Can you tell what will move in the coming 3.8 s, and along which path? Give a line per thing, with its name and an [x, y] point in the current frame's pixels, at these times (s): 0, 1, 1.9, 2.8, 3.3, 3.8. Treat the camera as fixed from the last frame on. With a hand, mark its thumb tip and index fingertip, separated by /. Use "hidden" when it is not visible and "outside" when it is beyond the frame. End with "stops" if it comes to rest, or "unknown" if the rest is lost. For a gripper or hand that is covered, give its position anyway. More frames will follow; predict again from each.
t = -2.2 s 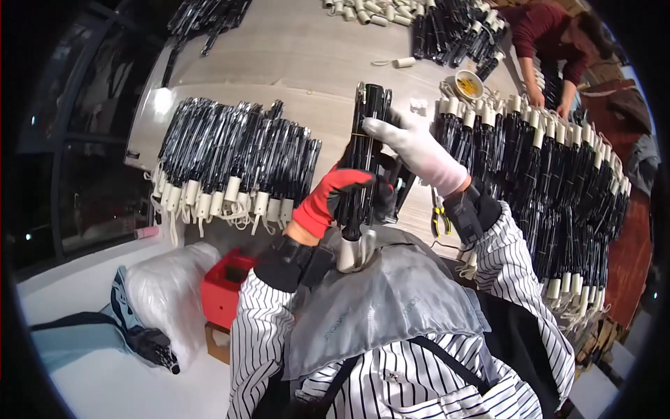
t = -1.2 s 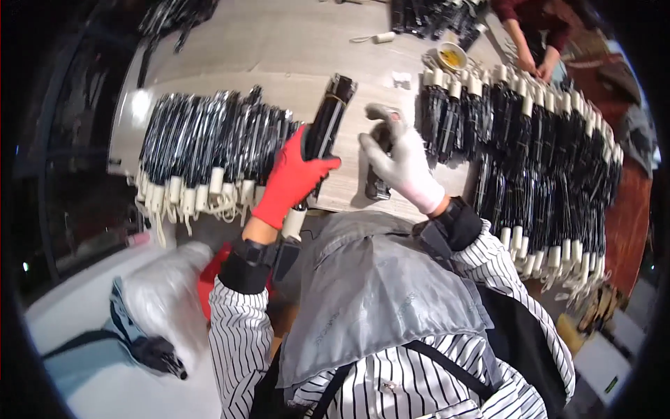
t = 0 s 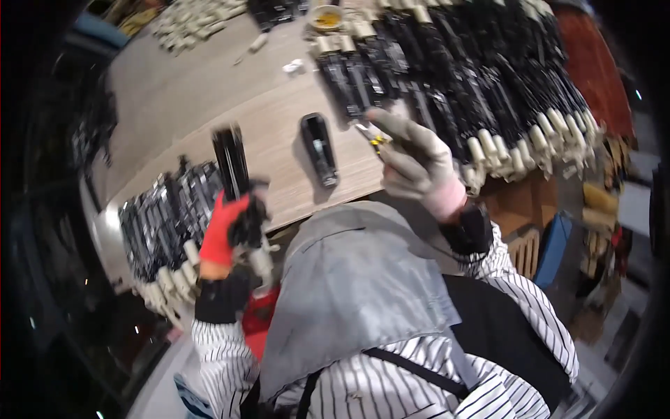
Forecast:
black folding umbrella frame with cream handle: [241, 199] [117, 278] [59, 288] [63, 252] [45, 293] [116, 247]
left hand: [249, 195]/[260, 189] [117, 266]/[117, 242] [105, 271]/[97, 265] [55, 242]/[56, 232] [63, 254]/[74, 254] [113, 370]/[99, 332]
right hand: [396, 125]/[356, 138] [173, 274]/[189, 264] [124, 247]/[144, 253] [112, 218]/[136, 229] [100, 244]/[112, 247] [270, 180]/[270, 189]

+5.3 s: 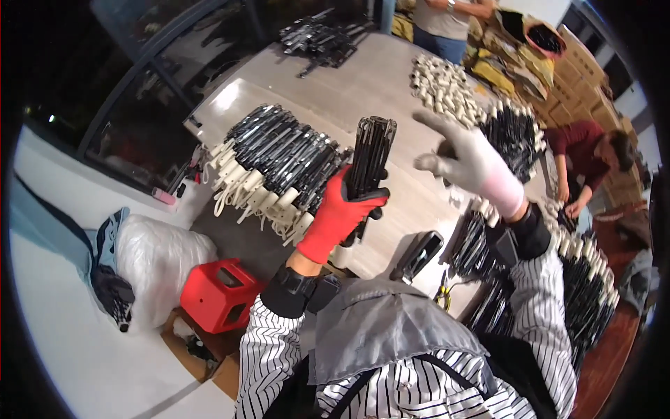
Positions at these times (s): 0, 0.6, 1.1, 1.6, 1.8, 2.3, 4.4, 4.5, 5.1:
black folding umbrella frame with cream handle: [366, 178] [366, 207] [379, 246] [388, 267] [385, 272] [379, 261] hidden hidden hidden
yellow and black needle-nose pliers: [444, 290] [444, 290] [439, 294] [454, 230] [448, 232] [434, 220] [438, 297] [444, 301] [444, 301]
left hand: [384, 192]/[383, 177] [372, 202]/[379, 197] [394, 249]/[391, 245] [406, 280]/[399, 269] [403, 285]/[393, 276] [398, 268]/[384, 258] [317, 202]/[308, 181] [313, 203]/[304, 182] [333, 205]/[326, 179]
right hand: [417, 158]/[417, 111] [435, 226]/[426, 229] [433, 299]/[435, 296] [466, 240]/[459, 220] [465, 237]/[458, 217] [447, 219]/[444, 209] [445, 291]/[450, 292] [449, 285]/[456, 285] [481, 273]/[488, 272]

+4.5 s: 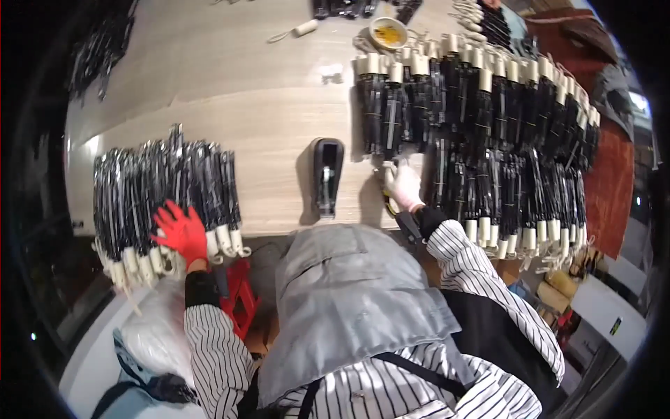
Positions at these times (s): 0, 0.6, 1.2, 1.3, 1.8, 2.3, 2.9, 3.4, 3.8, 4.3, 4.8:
black folding umbrella frame with cream handle: hidden [416, 114] [295, 162] [264, 187] [216, 251] [127, 327] [88, 295] [49, 278] hidden [82, 287] [61, 309]
left hand: [191, 205]/[168, 197] [204, 199]/[175, 187] [323, 179]/[302, 142] [297, 197]/[267, 161] [232, 246]/[209, 236] [115, 333]/[107, 292] [80, 281]/[72, 251] [67, 304]/[64, 273] [60, 305]/[67, 284] unknown
right hand: [391, 174]/[400, 168] [423, 144]/[432, 138] [332, 171]/[311, 150] [286, 192]/[262, 179] [246, 245]/[255, 252] [194, 292]/[195, 290] [148, 327]/[165, 297] [107, 279]/[98, 262] [106, 278]/[99, 267] [242, 303]/[236, 269] [131, 287]/[146, 269]

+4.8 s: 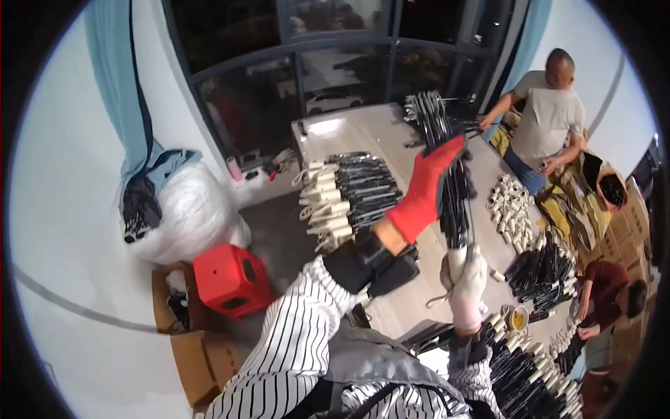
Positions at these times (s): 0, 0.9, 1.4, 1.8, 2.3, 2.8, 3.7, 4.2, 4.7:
black folding umbrella frame with cream handle: [450, 189] [425, 121] [417, 211] [414, 217] [424, 233] [441, 271] [416, 322] [411, 329] [405, 333]
yellow and black needle-nose pliers: [431, 387] [431, 387] [431, 387] [431, 387] [431, 387] [431, 387] [441, 380] [470, 328] [467, 325]
left hand: [464, 153]/[467, 162] [457, 203]/[446, 203] [367, 95]/[388, 104] [379, 98]/[400, 111] [442, 216]/[449, 213] [437, 279]/[441, 262] [429, 324]/[429, 327] [418, 341]/[417, 337] [415, 346]/[411, 339]
right hand: [473, 250]/[454, 251] [431, 226]/[423, 219] [457, 336]/[435, 333] [458, 334]/[441, 333] [462, 272]/[457, 257] [464, 272]/[476, 244] [433, 383]/[433, 381] [472, 341]/[473, 324] [478, 330]/[477, 314]

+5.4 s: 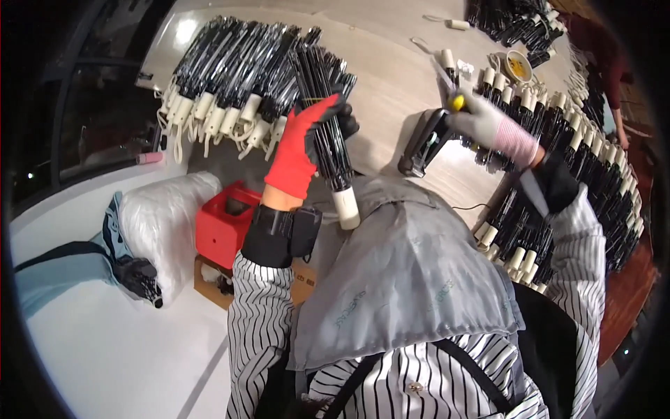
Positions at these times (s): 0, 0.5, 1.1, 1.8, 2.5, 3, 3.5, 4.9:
black folding umbrella frame with cream handle: [328, 134] [318, 128] [311, 134] [318, 114] hidden hidden hidden hidden
black folding umbrella frame with cream handle: [451, 79] [451, 79] [451, 79] [451, 79] [451, 79] [455, 72] [396, 56] [323, 111]
yellow and black needle-nose pliers: [453, 94] [385, 177] [385, 182] [388, 175] [460, 189] [467, 184] stops
left hand: [330, 106]/[340, 108] [336, 119]/[338, 116] [334, 126]/[333, 118] [348, 109]/[334, 107] [221, 82]/[199, 66] [275, 66]/[251, 33] [427, 85]/[399, 63] [329, 118]/[314, 85]
right hand: [449, 124]/[445, 108] [398, 195]/[397, 174] [399, 200]/[396, 176] [400, 188]/[397, 168] [466, 159]/[475, 157] [452, 78]/[453, 72] [457, 39]/[454, 28] [389, 115]/[391, 120]

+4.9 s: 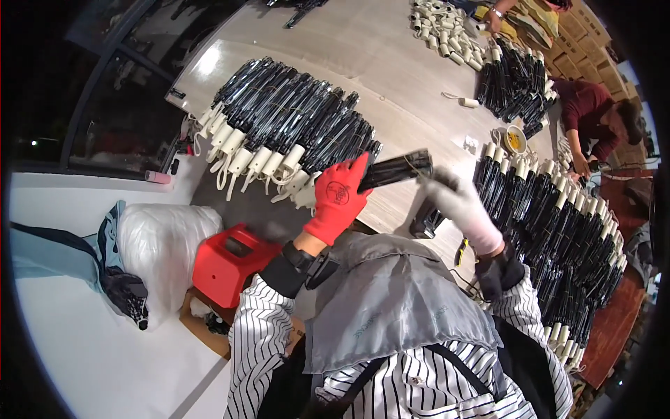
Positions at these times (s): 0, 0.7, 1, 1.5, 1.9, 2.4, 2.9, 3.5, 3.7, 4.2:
black folding umbrella frame with cream handle: [366, 177] [385, 110] [354, 92] [330, 18] [179, 7] [246, 76] [378, 38] outside outside [319, 53]
left hand: [370, 184]/[364, 154] [372, 97]/[399, 79] [352, 65]/[376, 56] [347, 15]/[358, 8] [323, 47]/[321, 53] [122, 160]/[135, 115] outside outside/[360, 2] [361, 10]/[346, 35] [117, 126]/[150, 86]
right hand: [427, 189]/[427, 192] [429, 180]/[399, 181] [412, 156]/[399, 159] [387, 105]/[375, 118] [326, 104]/[306, 93] [444, 182]/[413, 168] [453, 117]/[424, 123] [375, 57]/[355, 59] [359, 67]/[339, 73] [480, 205]/[444, 204]

